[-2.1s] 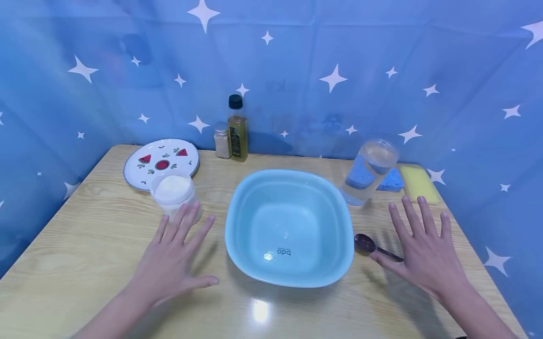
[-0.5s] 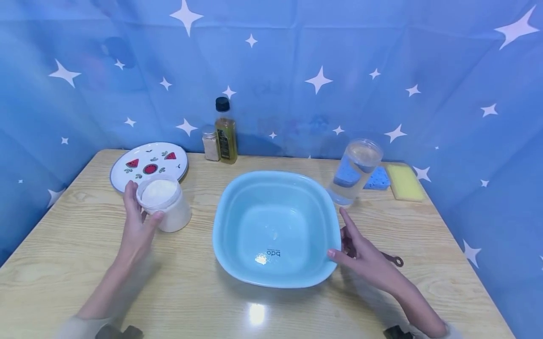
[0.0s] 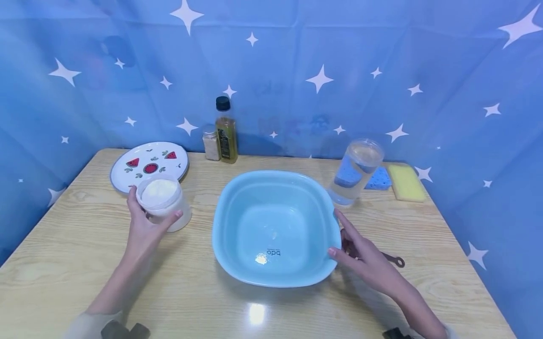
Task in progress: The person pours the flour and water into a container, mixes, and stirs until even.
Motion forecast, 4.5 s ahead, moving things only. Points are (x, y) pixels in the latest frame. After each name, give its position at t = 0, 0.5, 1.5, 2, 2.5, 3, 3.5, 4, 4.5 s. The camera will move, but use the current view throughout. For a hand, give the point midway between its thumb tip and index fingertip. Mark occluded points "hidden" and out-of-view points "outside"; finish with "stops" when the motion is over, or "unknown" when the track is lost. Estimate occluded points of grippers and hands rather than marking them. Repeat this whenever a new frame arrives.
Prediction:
clear plastic jar of flour: (165, 202) (164, 202) (194, 180) (238, 187) (251, 196) (252, 197) (248, 199) (248, 203) (247, 205)
left hand: (164, 199) (168, 196) (201, 177) (243, 191) (253, 198) (255, 198) (253, 199) (254, 206) (253, 207)

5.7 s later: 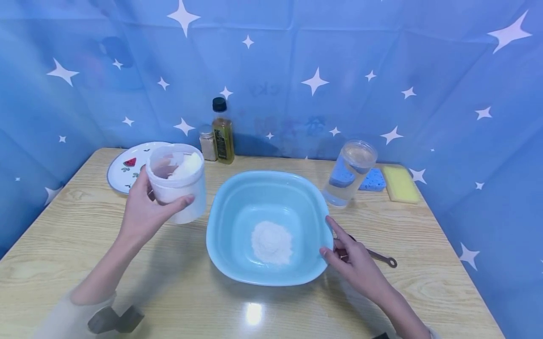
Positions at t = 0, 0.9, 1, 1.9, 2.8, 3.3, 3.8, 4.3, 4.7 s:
clear plastic jar of flour: (178, 183) (155, 199) (155, 201) (157, 208) stops
left hand: (186, 178) (162, 194) (163, 195) (164, 201) (119, 208) (218, 228) (230, 238) stops
right hand: (332, 232) (331, 232) (332, 232) (331, 233) (331, 232) (331, 232) (332, 233) (356, 219) (385, 170)

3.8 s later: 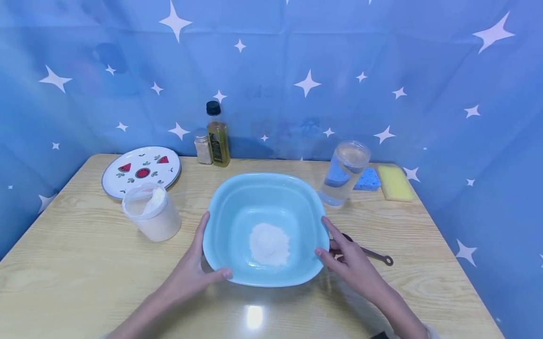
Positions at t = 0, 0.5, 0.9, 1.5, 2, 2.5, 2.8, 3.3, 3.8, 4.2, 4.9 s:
tall clear water cup: (344, 175) (344, 175) (344, 175) (344, 174) (347, 174) (346, 176) (339, 187) (339, 194) (338, 198) stops
right hand: (327, 233) (349, 218) (378, 168) (349, 165) (352, 161) (350, 167) (341, 181) (340, 189) (339, 194) stops

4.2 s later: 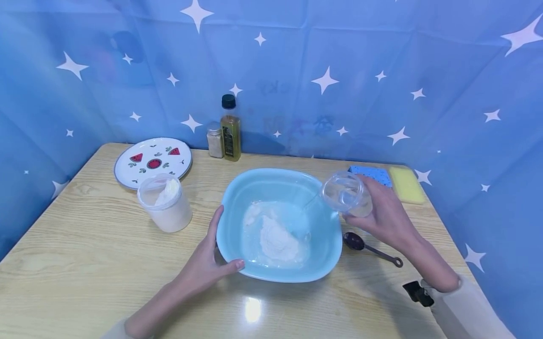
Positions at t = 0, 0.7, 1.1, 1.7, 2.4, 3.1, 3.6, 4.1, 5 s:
tall clear water cup: (353, 199) (352, 199) (353, 199) (350, 201) (368, 193) (370, 184) (364, 178) (361, 175) (362, 173)
right hand: (355, 195) (353, 197) (355, 197) (355, 201) (368, 184) (376, 169) (372, 165) (369, 164) (393, 246)

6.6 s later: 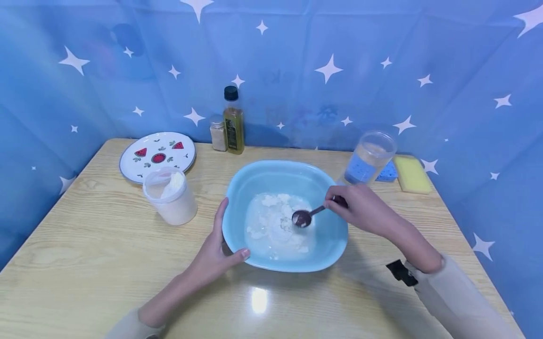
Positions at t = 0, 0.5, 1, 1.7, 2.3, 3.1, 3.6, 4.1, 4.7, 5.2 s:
dark brown spoon: (317, 210) (303, 202) (311, 195) (319, 211) (307, 205) (304, 188) (288, 192) (288, 196) (275, 208) (277, 220)
right hand: (333, 206) (318, 194) (321, 194) (330, 202) (322, 196) (315, 188) (304, 193) (298, 196) (285, 209) (290, 213)

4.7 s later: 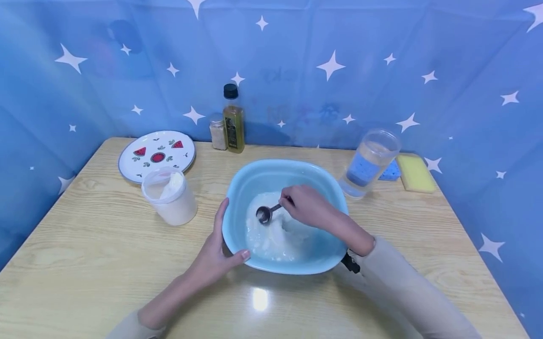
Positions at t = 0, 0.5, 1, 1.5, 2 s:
dark brown spoon: (276, 208) (278, 221) (286, 207) (293, 194) (307, 200)

